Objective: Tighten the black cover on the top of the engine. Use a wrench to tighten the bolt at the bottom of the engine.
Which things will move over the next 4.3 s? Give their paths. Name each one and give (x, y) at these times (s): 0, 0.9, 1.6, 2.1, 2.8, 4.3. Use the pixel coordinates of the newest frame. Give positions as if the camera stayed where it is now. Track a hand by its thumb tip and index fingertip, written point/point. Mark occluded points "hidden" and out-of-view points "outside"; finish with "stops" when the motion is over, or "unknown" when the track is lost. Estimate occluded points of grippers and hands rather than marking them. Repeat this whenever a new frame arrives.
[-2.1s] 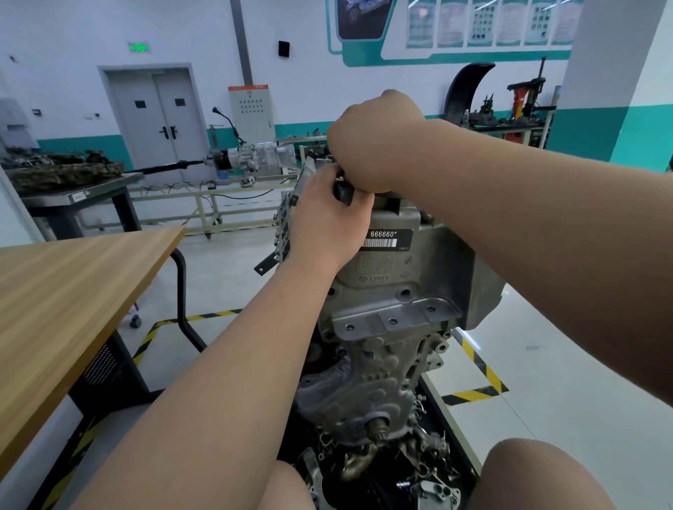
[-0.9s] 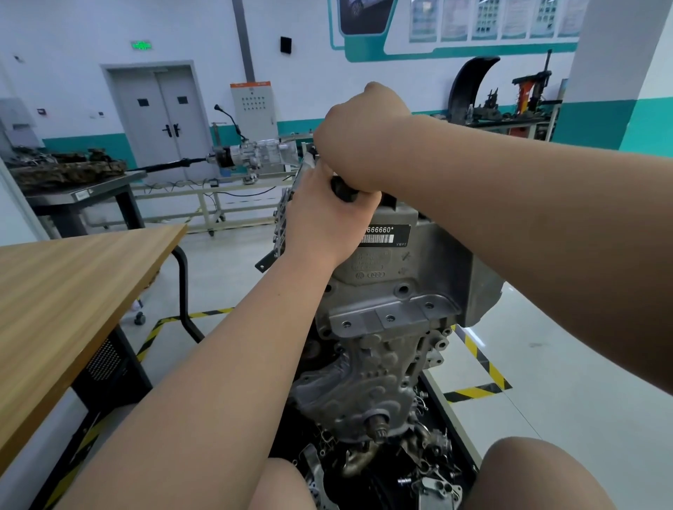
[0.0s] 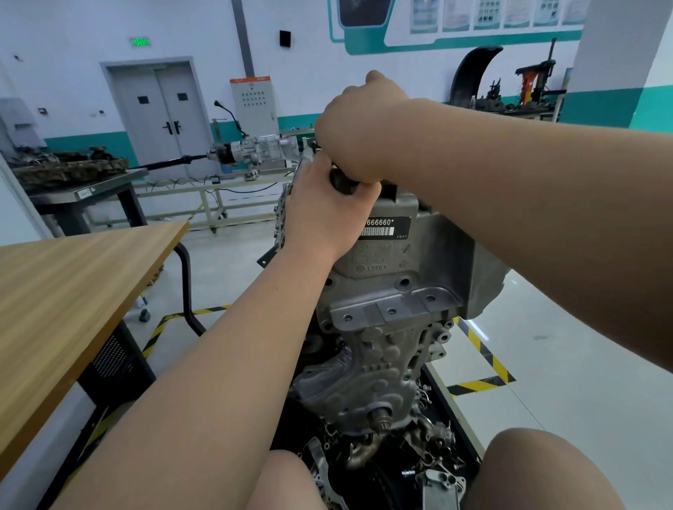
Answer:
left hand: (374, 174)/(358, 174) (375, 178)/(357, 179) (371, 182)/(352, 186) (372, 180)/(355, 184) (378, 177)/(359, 180) outside
right hand: (354, 146)/(351, 148) (359, 142)/(353, 147) (357, 138)/(351, 143) (359, 140)/(356, 145) (358, 142)/(357, 145) outside

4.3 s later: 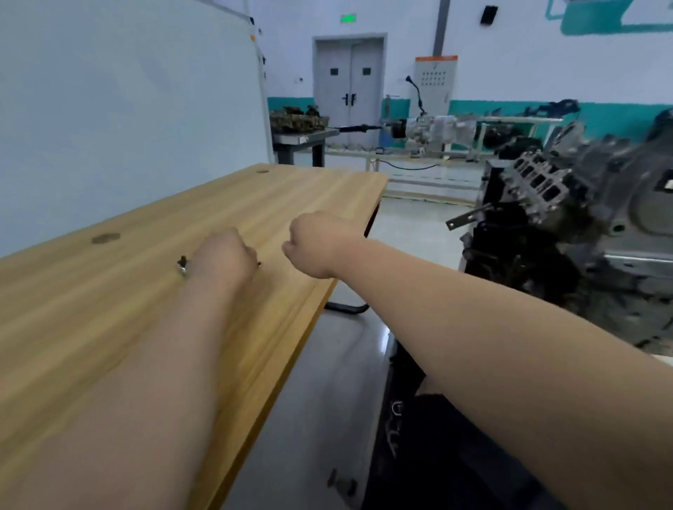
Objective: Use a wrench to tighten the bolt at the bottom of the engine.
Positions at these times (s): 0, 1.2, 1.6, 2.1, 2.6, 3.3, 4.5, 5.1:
red-handled ratchet wrench: hidden (191, 289) (191, 289) (204, 240) (291, 232) (314, 235) (628, 286) outside
silver extension bar with bit: hidden (181, 224) (190, 245) (201, 268) (287, 224) (303, 228) hidden (668, 351)
left hand: (248, 249)/(242, 253) (151, 197)/(179, 221) (216, 268)/(187, 286) (209, 221)/(214, 235) (228, 253)/(183, 229) (244, 244)/(232, 266) (579, 276)/(593, 292) (628, 327)/(658, 336)
right hand: (289, 238)/(306, 252) (200, 233)/(204, 249) (214, 295)/(236, 250) (215, 216)/(215, 233) (280, 235)/(279, 236) (291, 243)/(290, 243) (593, 292)/(602, 309) outside

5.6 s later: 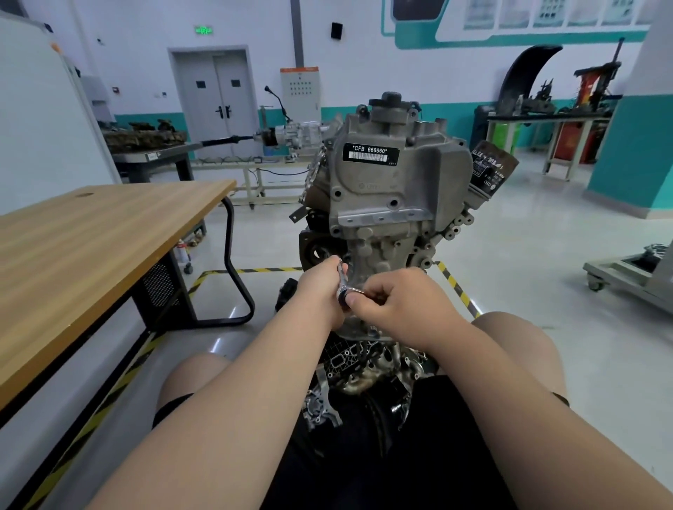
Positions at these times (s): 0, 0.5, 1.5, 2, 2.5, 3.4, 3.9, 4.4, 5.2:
red-handled ratchet wrench: (355, 299) (342, 301) (396, 328) (399, 333) (409, 325) (405, 332) (406, 338) (406, 342) (407, 348)
silver extension bar with bit: (342, 280) (347, 273) (358, 256) (356, 263) (364, 253) (355, 259) (356, 268) (356, 272) (347, 283)
handful of dark bolts: hidden hidden (318, 292) (318, 291) (324, 277) (317, 284) (312, 293) (303, 293) (301, 306)
left hand: (337, 258)/(349, 263) (315, 250)/(328, 264) (324, 277)/(340, 275) (315, 268)/(327, 271) (324, 255)/(335, 257) (319, 258)/(326, 265) (310, 276)/(311, 279) (308, 272)/(309, 277) (306, 296)/(314, 290)
right hand: (345, 293)/(383, 312) (319, 298)/(364, 302) (386, 276)/(369, 256) (387, 276)/(373, 263) (395, 267)/(379, 253) (390, 269)/(372, 260) (389, 277)/(374, 268) (390, 279)/(374, 271) (383, 285)/(366, 279)

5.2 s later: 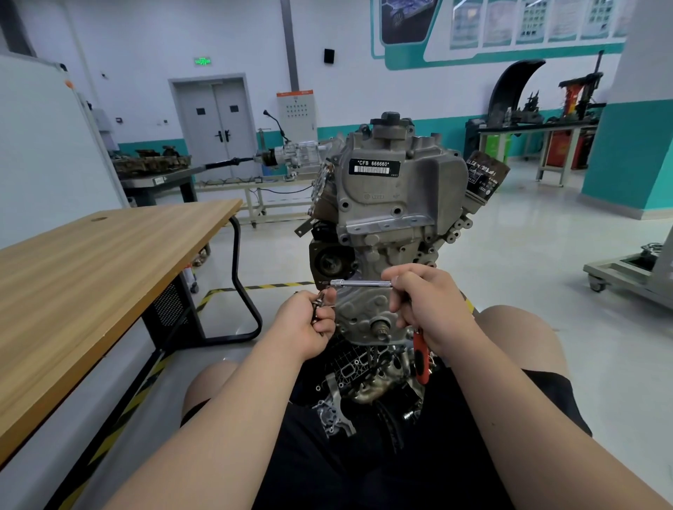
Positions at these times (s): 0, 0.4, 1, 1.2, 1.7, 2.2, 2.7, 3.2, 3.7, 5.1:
red-handled ratchet wrench: (421, 339) (425, 339) (430, 346) (396, 297) (380, 313) (380, 326) (379, 324) (372, 311) (338, 325) (390, 287)
silver extension bar with bit: (362, 283) (366, 281) (357, 290) (352, 294) (354, 301) (366, 300) (368, 297) (363, 288) stops
single dark bolt: (323, 289) (328, 287) (323, 291) (320, 293) (329, 291) (355, 283) (356, 279) (356, 275) (356, 271) (354, 266)
left hand: (322, 300)/(330, 293) (333, 298)/(338, 292) (323, 284)/(341, 287) (321, 285)/(333, 290) (329, 278)/(330, 291) (350, 279)/(355, 282) (354, 265)/(353, 285) (352, 265)/(353, 279) (360, 278)/(367, 290) (366, 281)/(370, 291)
right hand: (394, 283)/(379, 278) (400, 281)/(384, 278) (393, 290)/(377, 287) (376, 295)/(364, 297) (364, 308)/(353, 298) (367, 311)/(365, 307) (366, 310)/(363, 307) (360, 302)/(357, 303) (364, 295)/(353, 293) (364, 304)/(362, 296)

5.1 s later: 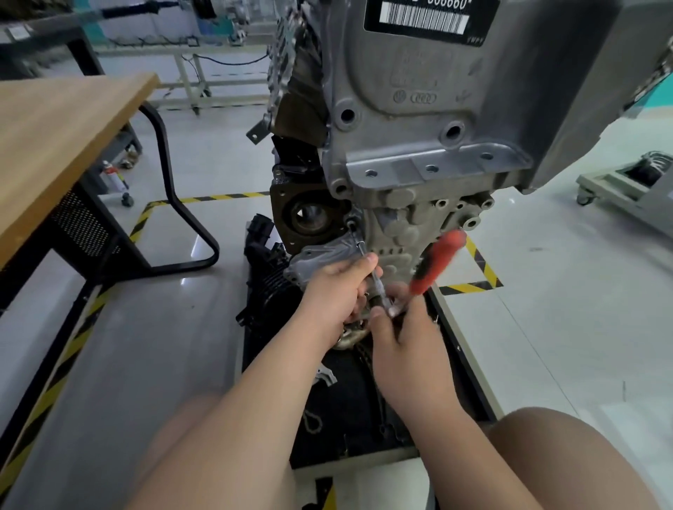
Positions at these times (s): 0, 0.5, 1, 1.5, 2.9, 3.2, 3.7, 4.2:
red-handled ratchet wrench: (423, 281) (376, 320) (437, 305) (393, 324) (379, 323) (435, 304) (377, 320) (437, 295)
left hand: (373, 255)/(385, 281) (364, 262)/(385, 279) (368, 261)/(379, 286) (370, 281)/(391, 292) (370, 274)/(389, 295) (367, 274)/(377, 298) (371, 274)/(389, 299) (376, 273)/(379, 300)
right hand: (375, 307)/(373, 294) (377, 293)/(354, 312) (379, 298)/(355, 306) (387, 297)/(357, 314) (385, 297)/(360, 324) (367, 298)/(367, 345) (382, 297)/(366, 328) (361, 301)/(377, 348)

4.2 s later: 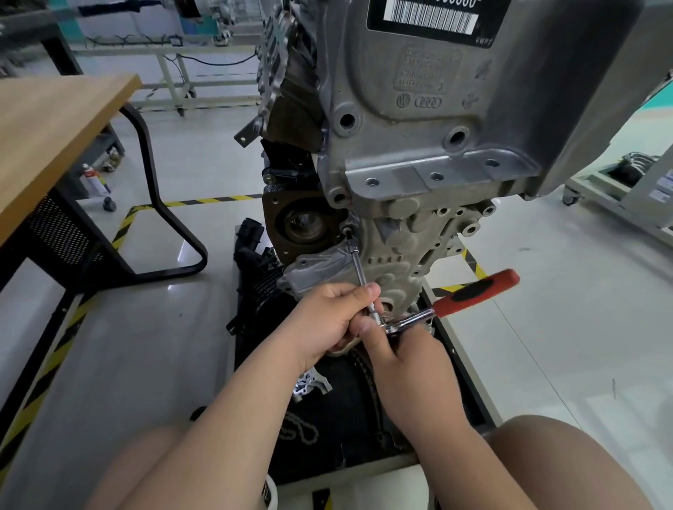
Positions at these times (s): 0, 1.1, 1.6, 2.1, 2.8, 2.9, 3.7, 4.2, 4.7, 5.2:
red-handled ratchet wrench: (442, 307) (380, 337) (428, 313) (385, 326) (446, 311) (408, 341) (437, 315) (431, 305) (431, 302) (437, 299)
left hand: (376, 284)/(380, 312) (371, 272)/(384, 300) (367, 274)/(372, 303) (367, 265)/(385, 290) (370, 271)/(384, 293) (368, 269)/(386, 293) (370, 269)/(379, 297) (376, 272)/(383, 298) (357, 256)/(379, 285) (358, 257)/(372, 287)
right hand: (361, 315)/(379, 364) (384, 307)/(365, 349) (341, 329)/(372, 365) (391, 306)/(370, 336) (372, 309)/(360, 353) (384, 306)/(354, 341) (375, 304)/(336, 326) (382, 305)/(360, 328) (376, 301)/(349, 321) (386, 279)/(344, 286)

